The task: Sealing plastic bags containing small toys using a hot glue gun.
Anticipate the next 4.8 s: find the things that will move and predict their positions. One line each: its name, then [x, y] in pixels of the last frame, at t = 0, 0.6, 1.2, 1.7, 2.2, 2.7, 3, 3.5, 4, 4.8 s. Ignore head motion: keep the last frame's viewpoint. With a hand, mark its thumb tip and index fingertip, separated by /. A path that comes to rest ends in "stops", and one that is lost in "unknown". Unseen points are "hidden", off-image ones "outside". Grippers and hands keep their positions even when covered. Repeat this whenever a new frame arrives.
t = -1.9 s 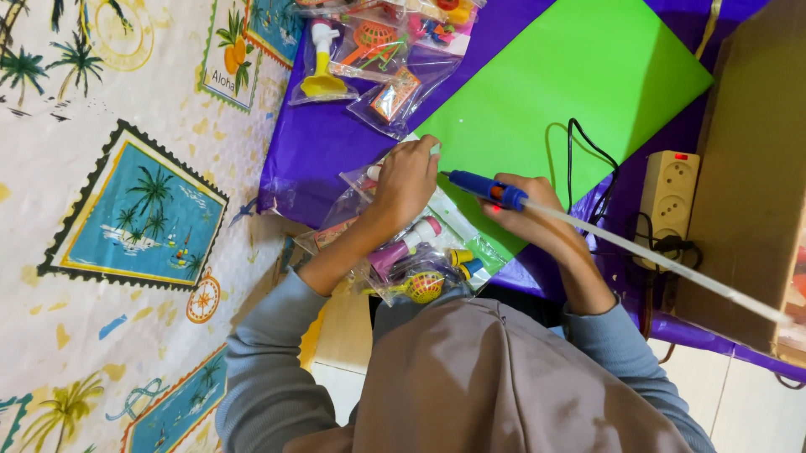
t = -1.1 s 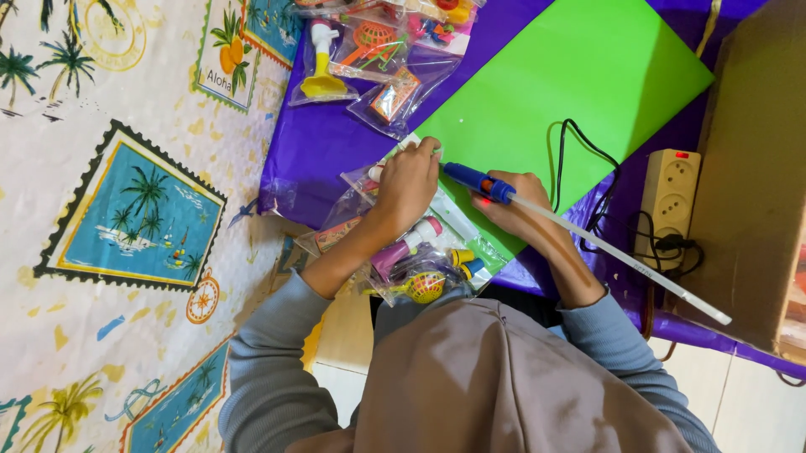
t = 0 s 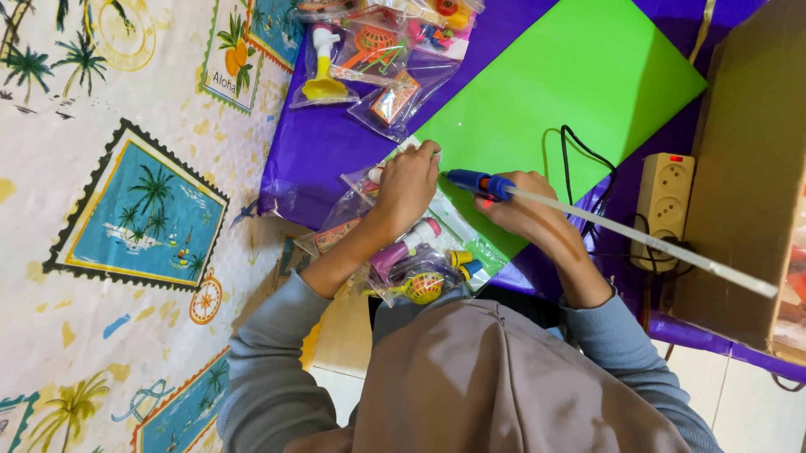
blue hot glue gun: [485, 185] [513, 177] [523, 187] [523, 190] [534, 194] [521, 202] [520, 202] [518, 203] [519, 203] [511, 200]
left hand: [435, 161]/[435, 154] [440, 170]/[438, 160] [437, 195]/[441, 174] [436, 200]/[445, 194] [441, 190]/[446, 186] [445, 176]/[438, 168] [455, 165]/[439, 172] [446, 195]/[441, 175] [447, 194]/[446, 173] [445, 192]/[443, 187]
right hand: [477, 203]/[499, 211] [499, 198]/[513, 198] [502, 203]/[518, 208] [501, 206]/[515, 210] [510, 201]/[523, 209] [502, 215]/[519, 219] [501, 215]/[518, 219] [501, 219]/[514, 220] stops

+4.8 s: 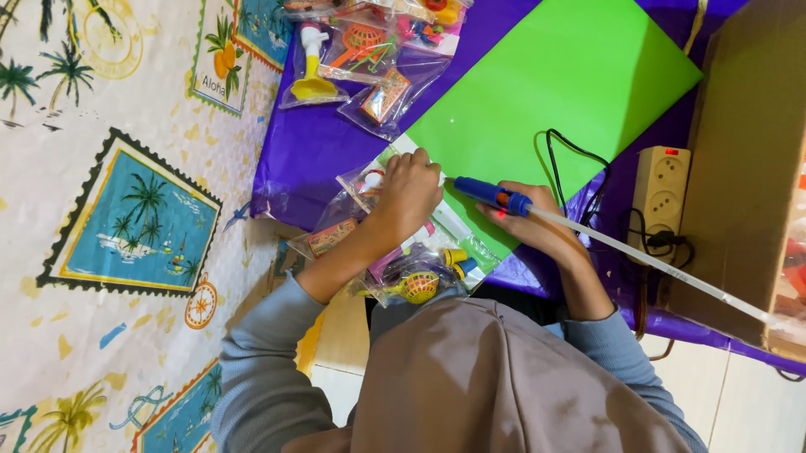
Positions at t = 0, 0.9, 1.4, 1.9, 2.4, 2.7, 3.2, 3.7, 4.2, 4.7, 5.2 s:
blue hot glue gun: [497, 196] [493, 198] [488, 195] [487, 196] [489, 196] [489, 197] [480, 187] [491, 175] [521, 174] [517, 192] [504, 207]
right hand: [485, 213]/[498, 212] [481, 214]/[494, 212] [475, 210]/[488, 209] [476, 209]/[491, 212] [476, 208]/[492, 213] [475, 209]/[493, 215] [483, 209]/[489, 212] [498, 199]/[500, 187] [509, 192]/[523, 187] [506, 209]/[516, 202] [492, 227]/[501, 216]

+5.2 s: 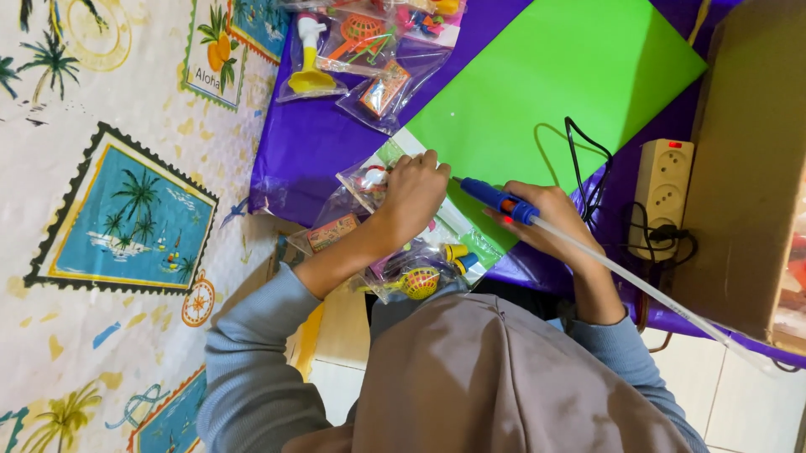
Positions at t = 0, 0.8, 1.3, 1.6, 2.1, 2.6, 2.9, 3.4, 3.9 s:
blue hot glue gun: [505, 203] [516, 186] [539, 183] [549, 185] [556, 192] stops
left hand: [434, 175]/[436, 181] [433, 177]/[440, 175] [442, 193]/[439, 178] [421, 157]/[424, 150] [419, 170]/[422, 162] [412, 170]/[412, 165] [408, 169]/[408, 165] [413, 175]/[414, 166] [420, 178]/[422, 174]
right hand: [494, 222]/[503, 211] [508, 210]/[514, 182] [570, 205]/[558, 176] [592, 212]/[570, 177] [457, 201]/[431, 181] [451, 204]/[428, 180] [451, 207]/[434, 184] [444, 198]/[427, 175] [450, 199]/[439, 180]

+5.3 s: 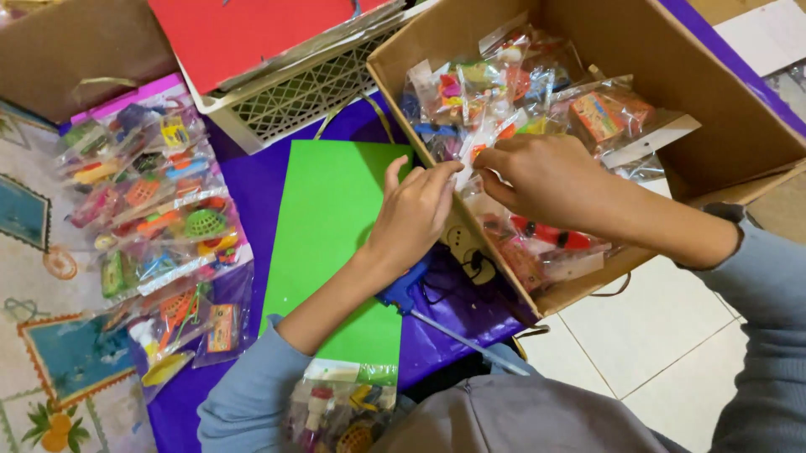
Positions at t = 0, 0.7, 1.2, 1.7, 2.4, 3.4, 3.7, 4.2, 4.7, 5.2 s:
blue hot glue gun: [398, 289] [398, 289] [398, 289] [398, 289] [398, 289] [388, 275] [395, 267] [396, 269] [376, 292] [365, 301]
clear bag with small colorful toys: hidden hidden hidden [545, 135] [381, 298] [249, 430] [224, 434] [236, 437] [248, 433] [279, 409]
left hand: [451, 187]/[460, 169] [481, 157]/[471, 162] [481, 155]/[468, 164] [479, 159]/[475, 143] [354, 297]/[353, 287] [207, 415]/[225, 404] [203, 420]/[214, 413] [199, 429]/[218, 420] [227, 415]/[239, 408] [305, 388]/[290, 372]
right hand: [484, 178]/[490, 170] [498, 153]/[494, 133] [502, 175]/[505, 182] [531, 138]/[534, 132] [419, 326]/[411, 289] [380, 323]/[352, 319] [412, 300]/[365, 288] [400, 303]/[366, 291] [355, 342]/[352, 335] [336, 351]/[341, 343]

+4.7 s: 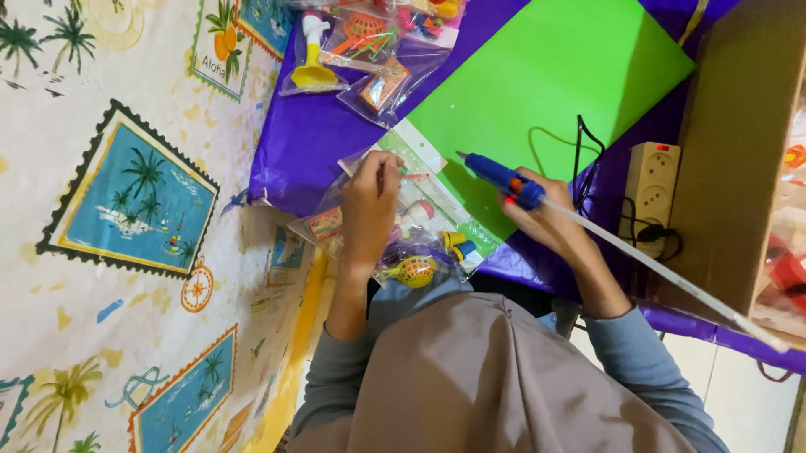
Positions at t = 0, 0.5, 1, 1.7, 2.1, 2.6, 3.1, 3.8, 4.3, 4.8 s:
blue hot glue gun: [509, 182] [491, 182] [489, 183] [486, 181] [483, 180] [483, 182] [492, 183] [500, 182] [522, 184] [507, 174]
clear bag with small colorful toys: [397, 195] [401, 201] [402, 201] [404, 200] [405, 199] [403, 200] [410, 199] [412, 201] [420, 199] [441, 195]
left hand: [395, 165]/[402, 169] [436, 204]/[430, 180] [429, 203]/[431, 181] [429, 203]/[431, 181] [430, 204]/[432, 180] [430, 203]/[432, 180] [436, 202]/[438, 182] [437, 202]/[439, 181] [451, 181]/[449, 173] [446, 166]/[453, 151]
right hand: [502, 205]/[509, 197] [480, 198]/[491, 195] [479, 196]/[492, 195] [479, 193]/[490, 190] [477, 193]/[491, 191] [477, 196]/[493, 192] [488, 198]/[502, 196] [491, 199]/[503, 197] [497, 205]/[513, 193] [488, 189]/[492, 182]

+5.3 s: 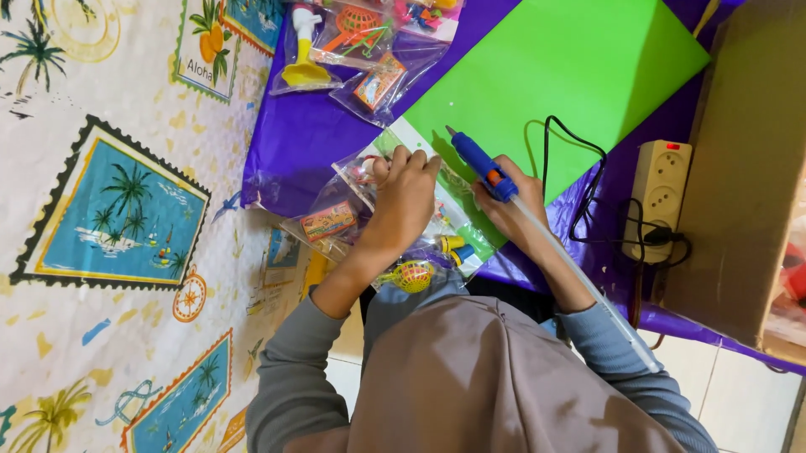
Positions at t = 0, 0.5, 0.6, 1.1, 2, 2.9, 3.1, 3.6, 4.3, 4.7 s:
blue hot glue gun: [486, 169] [483, 171] [482, 171] [482, 173] [483, 173] [501, 165] [495, 167] [504, 162] [519, 199] [502, 197]
clear bag with small colorful toys: [426, 200] [426, 201] [425, 201] [426, 200] [428, 205] [425, 202] [425, 203] [424, 203] [414, 186] [410, 182]
left hand: [421, 185]/[436, 163] [425, 181]/[434, 166] [426, 180]/[433, 166] [428, 179]/[433, 167] [453, 199]/[448, 181] [466, 219]/[446, 172] [464, 219]/[447, 175] [464, 212]/[447, 174] [439, 175]/[442, 168] [440, 158]/[433, 169]
right hand: [482, 187]/[485, 181] [479, 189]/[484, 179] [478, 190]/[484, 180] [479, 191]/[484, 183] [478, 193]/[486, 183] [466, 184]/[472, 175] [462, 193]/[478, 176] [476, 176]/[482, 173] [504, 208]/[522, 220] [486, 209]/[508, 218]

